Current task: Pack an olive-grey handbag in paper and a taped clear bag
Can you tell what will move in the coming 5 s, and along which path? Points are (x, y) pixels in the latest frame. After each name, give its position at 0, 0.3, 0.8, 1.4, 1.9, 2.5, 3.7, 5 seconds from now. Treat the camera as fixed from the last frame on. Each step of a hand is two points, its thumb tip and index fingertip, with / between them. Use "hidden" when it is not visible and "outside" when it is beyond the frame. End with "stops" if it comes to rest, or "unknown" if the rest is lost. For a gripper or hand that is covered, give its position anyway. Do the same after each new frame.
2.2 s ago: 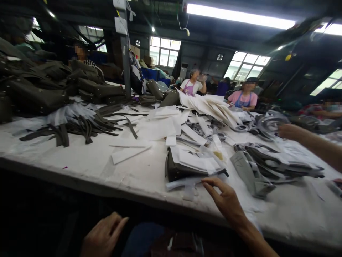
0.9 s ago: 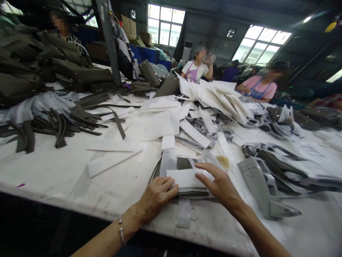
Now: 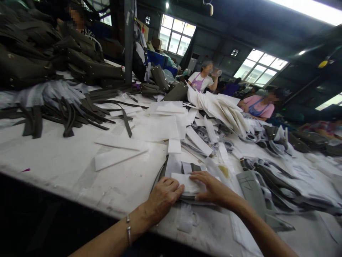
olive-grey handbag wrapped in paper and foam: (190, 182) (191, 182) (196, 182) (198, 181) (199, 181) (201, 183) (200, 182) (199, 180)
left hand: (181, 193)/(184, 188) (183, 193)/(186, 188) (180, 192)/(185, 187) (182, 196)/(189, 190) (188, 198)/(190, 194) (186, 199)/(189, 196) (182, 197)/(189, 196) (183, 187)/(183, 193)
right hand: (199, 199)/(190, 178) (196, 195)/(191, 184) (195, 188)/(192, 190) (194, 198)/(194, 197) (193, 199)/(191, 197) (188, 223)/(189, 208) (200, 235)/(196, 232) (187, 180)/(188, 183)

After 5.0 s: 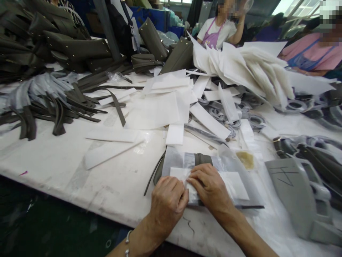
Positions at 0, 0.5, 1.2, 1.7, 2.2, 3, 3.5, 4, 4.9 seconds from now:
olive-grey handbag wrapped in paper and foam: (206, 180) (206, 181) (208, 178) (201, 180) (203, 180) (205, 182) (195, 185) (196, 188) (200, 183)
piece of clear tape: hidden hidden hidden hidden (313, 205) (326, 235) (195, 176) (184, 170) (190, 163)
left hand: (184, 187)/(183, 196) (190, 198)/(192, 196) (194, 209)/(198, 193) (187, 205)/(197, 192) (184, 204)/(197, 191) (185, 202)/(198, 194) (188, 205)/(198, 194) (191, 204)/(196, 192) (189, 203)/(198, 193)
right hand: (190, 177)/(191, 181) (191, 175)/(193, 179) (189, 172)/(190, 174) outside outside/(335, 219) outside (200, 194)/(202, 197) (184, 178)/(188, 183) (201, 164)/(199, 164)

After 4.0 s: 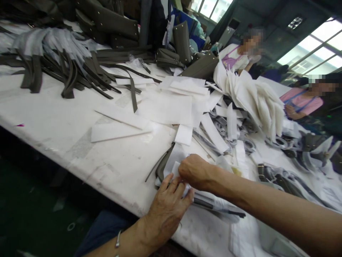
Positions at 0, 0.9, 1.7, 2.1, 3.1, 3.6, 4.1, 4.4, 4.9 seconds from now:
olive-grey handbag wrapped in paper and foam: (195, 187) (200, 185) (196, 226) (182, 207) (183, 191) (184, 189) (185, 187) (185, 185) (184, 190)
white foam strip: (184, 135) (184, 135) (184, 135) (176, 140) (133, 106) (129, 100) stops
large white foam sheet: (168, 109) (168, 109) (168, 109) (168, 109) (168, 109) (170, 101) (168, 98) (162, 94) (160, 99)
piece of clear tape: (179, 170) (186, 165) (171, 191) (171, 191) (171, 191) hidden hidden hidden hidden
left hand: (188, 200)/(194, 190) (185, 199)/(196, 192) (160, 188)/(163, 180) (171, 158)/(179, 149) (158, 120)/(159, 100) (167, 111)/(171, 109) (159, 111)/(166, 107) (157, 101)/(158, 102) (162, 119)/(165, 115)
right hand: (185, 175)/(188, 181) (204, 167)/(201, 167) (225, 204)/(219, 195) (206, 186)/(201, 184) (205, 187)/(202, 183) unknown

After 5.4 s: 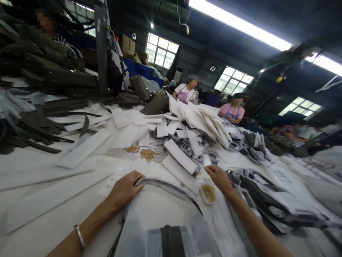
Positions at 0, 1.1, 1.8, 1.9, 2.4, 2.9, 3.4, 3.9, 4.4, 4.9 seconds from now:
olive-grey handbag wrapped in paper and foam: (167, 239) outside outside outside (127, 229) (96, 209) (114, 254) stops
coiled wrapped shoulder strap: hidden (161, 199) (151, 199) (150, 199) stops
brown hang tag with string: hidden hidden hidden hidden hidden hidden hidden hidden (136, 158) (153, 177)
left hand: (141, 184)/(145, 180) (140, 179)/(143, 183) (142, 186)/(147, 183) (145, 187)/(147, 185) (150, 192)/(146, 186) (152, 182)/(146, 185) (138, 165)/(137, 170) (138, 165)/(138, 170) (130, 159)/(133, 152) (144, 177)/(145, 179)
right hand: (205, 168)/(204, 171) (166, 188)/(166, 184) (156, 191)/(156, 187) (157, 189)/(158, 187) (162, 186)/(161, 183) (135, 150)/(137, 150) (148, 149)/(147, 151) (138, 148)/(136, 150) (145, 153)/(146, 155) (151, 169)/(156, 168)

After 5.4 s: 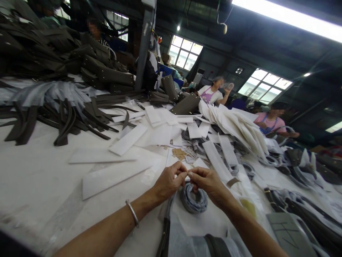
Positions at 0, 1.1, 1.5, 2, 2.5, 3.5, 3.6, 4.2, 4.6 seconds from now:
olive-grey handbag wrapped in paper and foam: (203, 244) (203, 244) (203, 244) outside outside outside stops
brown hang tag with string: (194, 186) (198, 188) (202, 182) (199, 197) (194, 199) (185, 203) (183, 198) (172, 195) (171, 195)
left hand: (188, 173)/(186, 176) (184, 167)/(182, 170) (187, 173)/(185, 175) (166, 194)/(167, 199) (169, 200)/(175, 198) (175, 191)/(174, 195) (175, 186)/(173, 191) (177, 188)/(176, 194) (174, 189)/(171, 183)
right hand: (188, 174)/(187, 178) (201, 170)/(197, 172) (208, 180)/(204, 186) (196, 201)/(202, 210) (177, 216)/(183, 218) (189, 209)/(189, 211) (184, 202)/(186, 205) (167, 193)/(173, 190) (172, 189)/(175, 191)

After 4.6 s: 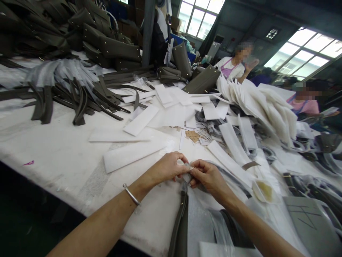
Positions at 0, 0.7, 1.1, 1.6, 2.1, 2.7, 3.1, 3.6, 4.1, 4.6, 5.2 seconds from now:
olive-grey handbag wrapped in paper and foam: (222, 231) (222, 231) (222, 231) (222, 231) (221, 231) (220, 227) (219, 222) (220, 218) (205, 208) hidden hidden
coiled wrapped shoulder strap: (211, 175) (211, 175) (211, 175) (215, 179) (207, 177) (211, 178) (209, 179) (207, 178) (203, 178) (205, 178) (206, 176)
brown hang tag with string: (186, 173) (180, 167) (171, 183) (171, 190) hidden hidden hidden hidden (165, 180) stops
left hand: (189, 169)/(185, 163) (180, 160)/(174, 160) (185, 164)/(185, 159) (188, 174)/(184, 176) (193, 162)/(194, 164) (203, 169)/(196, 164) (197, 165)/(197, 162) (196, 167)/(195, 161) (196, 165)/(197, 163) (197, 167)/(198, 163) (199, 167)/(199, 163)
right hand: (187, 168)/(190, 170) (186, 174)/(187, 175) (190, 185)/(184, 184) (218, 175)/(213, 171) (206, 171)/(206, 166) (205, 167)/(203, 162) (202, 166)/(202, 160) (206, 172)/(209, 160) (205, 169)/(203, 158) (189, 129)/(187, 130) (183, 127)/(181, 126)

